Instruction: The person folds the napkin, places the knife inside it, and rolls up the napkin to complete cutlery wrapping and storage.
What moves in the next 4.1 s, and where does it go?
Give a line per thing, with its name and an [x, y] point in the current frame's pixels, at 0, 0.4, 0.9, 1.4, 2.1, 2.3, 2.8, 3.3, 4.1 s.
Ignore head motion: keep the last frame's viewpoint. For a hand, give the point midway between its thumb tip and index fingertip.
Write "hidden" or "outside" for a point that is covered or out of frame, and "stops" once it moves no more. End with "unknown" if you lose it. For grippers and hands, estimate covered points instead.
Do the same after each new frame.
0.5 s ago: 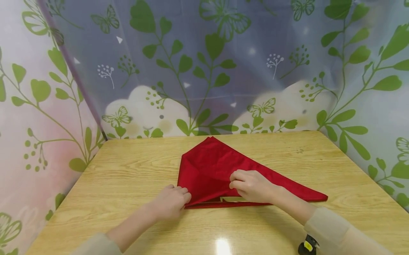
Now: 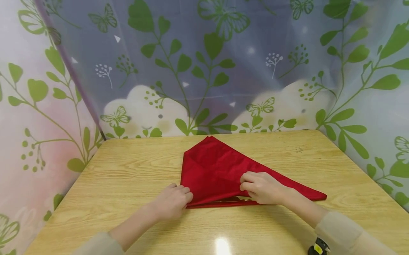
left hand: [186, 198] [188, 198] [190, 200] [191, 201] [196, 202] stops
right hand: [243, 186] [247, 190] [253, 194] [252, 197] [260, 185] [268, 182] [290, 185] [310, 191] [316, 187]

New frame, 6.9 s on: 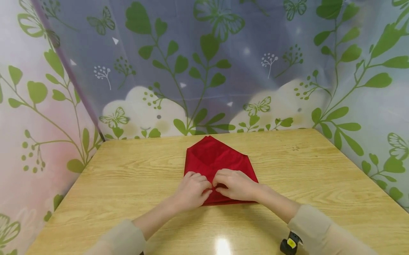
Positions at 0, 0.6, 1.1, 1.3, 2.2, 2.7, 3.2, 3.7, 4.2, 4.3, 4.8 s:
left hand: [211, 187] [193, 186] [188, 193] [187, 196] [201, 200] [199, 199] stops
right hand: [216, 186] [229, 194] [231, 197] [229, 197] [228, 197] [235, 197] [237, 195] [236, 193] stops

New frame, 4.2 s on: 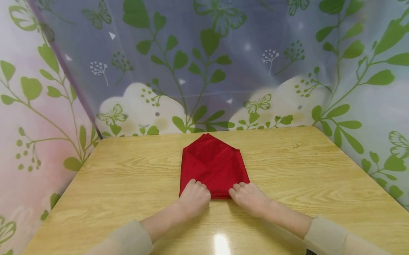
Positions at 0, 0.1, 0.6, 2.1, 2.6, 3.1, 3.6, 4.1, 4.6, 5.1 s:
left hand: [201, 196] [201, 196] [199, 195] [200, 189] [202, 186] [201, 190] [201, 190] [203, 189] [204, 188] [204, 185]
right hand: [237, 191] [237, 191] [237, 189] [231, 186] [230, 187] [231, 186] [230, 185] [228, 181] stops

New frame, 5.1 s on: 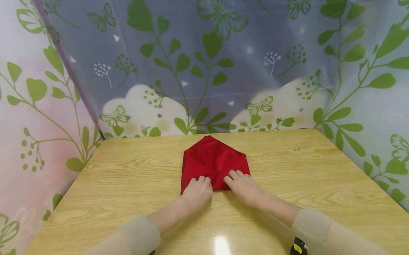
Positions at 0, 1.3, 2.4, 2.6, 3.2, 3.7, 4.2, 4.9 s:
left hand: [205, 187] [207, 186] [206, 181] [206, 180] [207, 177] [207, 176] [206, 178] [207, 174]
right hand: [229, 183] [229, 183] [227, 179] [227, 178] [230, 175] stops

